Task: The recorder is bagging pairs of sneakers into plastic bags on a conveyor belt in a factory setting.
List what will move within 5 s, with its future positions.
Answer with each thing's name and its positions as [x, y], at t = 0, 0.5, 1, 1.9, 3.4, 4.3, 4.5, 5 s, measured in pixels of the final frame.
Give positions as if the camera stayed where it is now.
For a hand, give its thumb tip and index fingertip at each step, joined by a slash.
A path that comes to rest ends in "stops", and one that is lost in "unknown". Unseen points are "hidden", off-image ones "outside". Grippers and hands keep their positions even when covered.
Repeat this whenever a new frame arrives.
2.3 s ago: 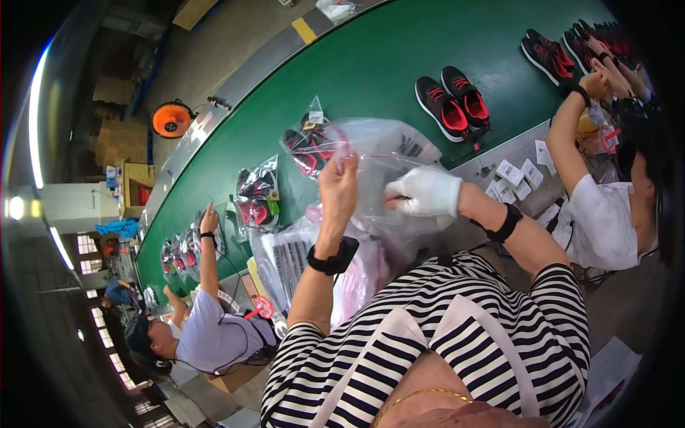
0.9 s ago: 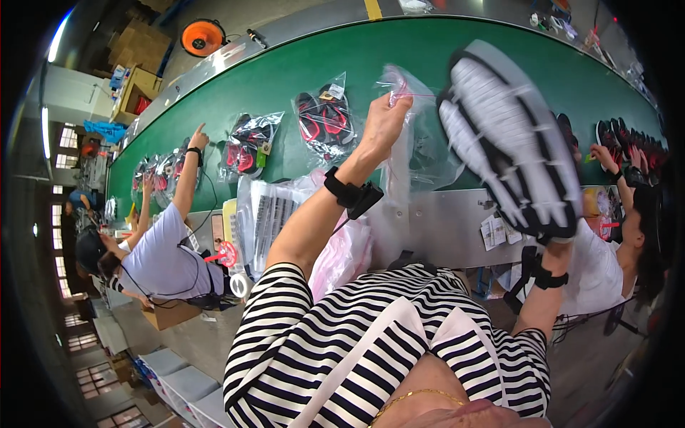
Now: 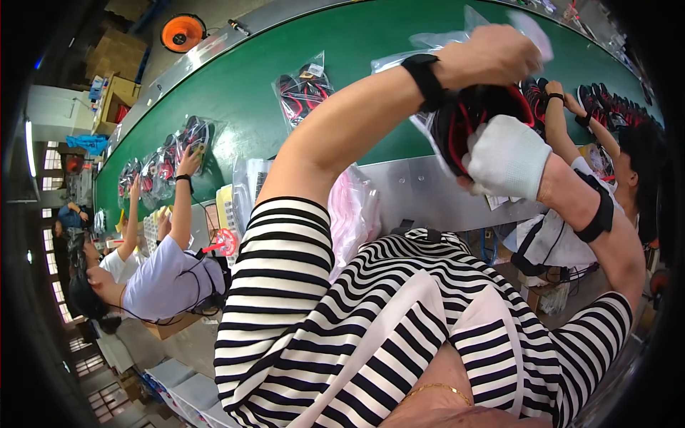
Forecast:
bundle of clear plastic bags: [460, 59] [477, 102] [455, 107] [447, 85] [400, 118] [445, 86] [445, 85] [428, 85]
pair of black and red sneakers: [479, 120] [448, 141] hidden hidden [333, 80] stops
pair of black and red sneakers: [534, 98] [534, 98] [534, 98] [534, 98] [534, 98] [501, 99] [502, 91] [488, 125]
left hand: [527, 65]/[529, 58] [514, 113]/[517, 109] [487, 135]/[486, 133] [448, 115]/[442, 110] [400, 96]/[397, 103] [424, 59]/[419, 61] [426, 55]/[422, 62] [437, 53]/[437, 55]
right hand: [473, 183]/[493, 164] [448, 188]/[464, 176] [418, 145]/[418, 137] [413, 129]/[416, 114] [421, 164]/[422, 151] [491, 132]/[500, 122] [499, 109]/[505, 109] [536, 150]/[523, 140]

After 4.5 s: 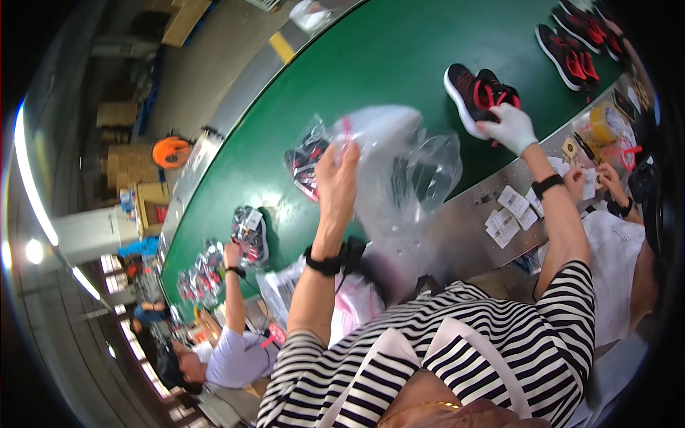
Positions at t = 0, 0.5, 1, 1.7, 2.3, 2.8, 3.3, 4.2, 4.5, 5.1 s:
bundle of clear plastic bags: [391, 166] [366, 188] [382, 185] [395, 195] [344, 200] [380, 246] [387, 243] [400, 252] [409, 258] [408, 258]
pair of black and red sneakers: [479, 98] [452, 200] [422, 239] [407, 164] [345, 151] stops
left hand: [353, 144]/[357, 150] [355, 150]/[360, 146] [472, 188]/[473, 177] [410, 229]/[406, 222] [314, 198]/[317, 184] [362, 226]/[367, 216] [380, 273]/[382, 272] [384, 293]/[383, 292] [396, 311]/[399, 305] [395, 312]/[394, 306]
right hand: [483, 126]/[492, 116] [511, 232]/[500, 207] [414, 305]/[432, 282] [383, 203]/[383, 188] [385, 224]/[387, 218] [384, 254]/[389, 246] [384, 257]/[383, 239] [403, 260]/[402, 250] [429, 275]/[428, 266] [425, 272]/[423, 264]

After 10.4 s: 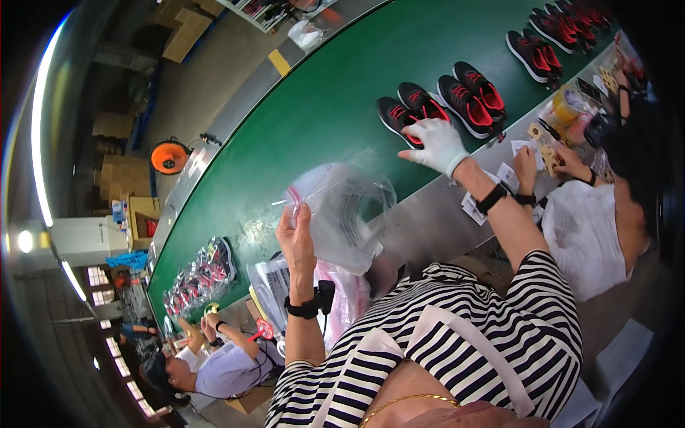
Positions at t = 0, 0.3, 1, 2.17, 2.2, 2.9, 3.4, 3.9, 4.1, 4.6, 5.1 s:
bundle of clear plastic bags: [337, 212] [344, 178] [335, 165] [345, 188] [347, 185] [335, 173] [352, 164] [383, 187] [373, 189] [339, 169] [295, 207]
pair of black and red sneakers: [412, 114] [413, 117] [396, 173] [432, 162] [427, 158] [404, 198] [376, 237] [396, 194] [392, 190] [355, 171] [295, 187]
left hand: [304, 205]/[308, 209] [311, 166]/[312, 167] [309, 146]/[314, 144] [321, 159]/[326, 160] [323, 157]/[327, 157] [396, 160]/[392, 160] [432, 162]/[432, 155] [398, 217]/[399, 205] [376, 209]/[373, 210] [356, 200]/[350, 200] [254, 199]/[257, 195]
right hand: [404, 154]/[411, 132] [424, 157]/[430, 141] [432, 174]/[438, 171] [497, 178]/[480, 177] [502, 170]/[478, 173] [412, 212]/[426, 195] [389, 242]/[400, 219] [397, 216]/[400, 203] [374, 213]/[378, 202] [325, 178]/[320, 172] [363, 217]/[370, 212]

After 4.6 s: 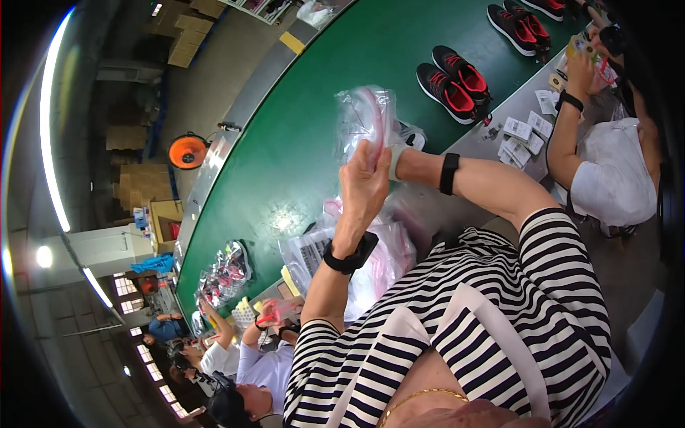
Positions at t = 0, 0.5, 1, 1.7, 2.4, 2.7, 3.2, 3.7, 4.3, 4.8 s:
bundle of clear plastic bags: [366, 120] [321, 172] [372, 166] [366, 164] [373, 134] [369, 135] [385, 87] [410, 130] [353, 128] [351, 140]
pair of black and red sneakers: [380, 134] [313, 155] stops
pair of black and red sneakers: [454, 85] [454, 85] [454, 85] [454, 85] [430, 76] [434, 120] [427, 129] [375, 130] [342, 132] [342, 132]
left hand: [388, 150]/[381, 153] [276, 167]/[280, 163] [341, 159]/[344, 159] [324, 152]/[329, 162] [336, 113]/[341, 116] [349, 106]/[353, 107] [399, 37]/[399, 42] [454, 159]/[456, 147] [336, 106]/[338, 102] [316, 126]/[321, 125]
right hand: [350, 144]/[344, 138] [394, 181]/[400, 177] [437, 126]/[438, 115] [432, 110]/[426, 110] [460, 82]/[459, 89] [502, 107]/[488, 103] [444, 173]/[453, 148] [424, 190]/[422, 172] [395, 169]/[400, 165] [429, 105]/[429, 97]

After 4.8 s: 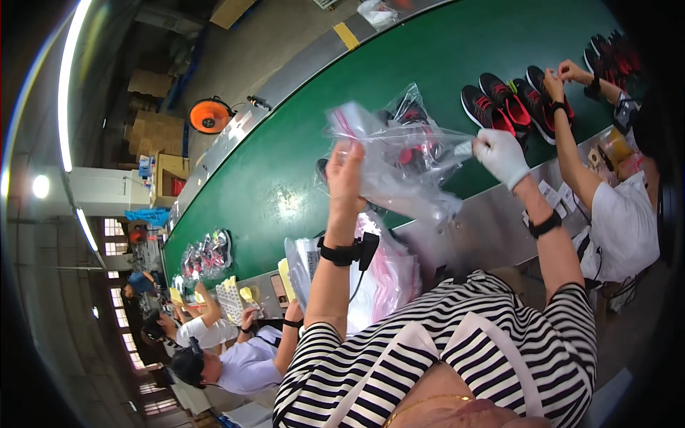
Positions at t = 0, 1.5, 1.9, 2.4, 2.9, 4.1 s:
bundle of clear plastic bags: [391, 166] [441, 133] [431, 142] [454, 139] [466, 167] [426, 178]
pair of black and red sneakers: [495, 107] [509, 91] [493, 177] [487, 208] hidden [407, 127]
left hand: [361, 143]/[365, 142] [419, 99]/[419, 102] [443, 116]/[442, 118] [530, 119]/[523, 120] [485, 221]/[496, 212] [380, 147]/[382, 152]
right hand: [477, 151]/[479, 143] [545, 107]/[535, 100] [536, 192]/[534, 177] [486, 248]/[504, 228] [451, 195]/[451, 185] [490, 165]/[498, 152]

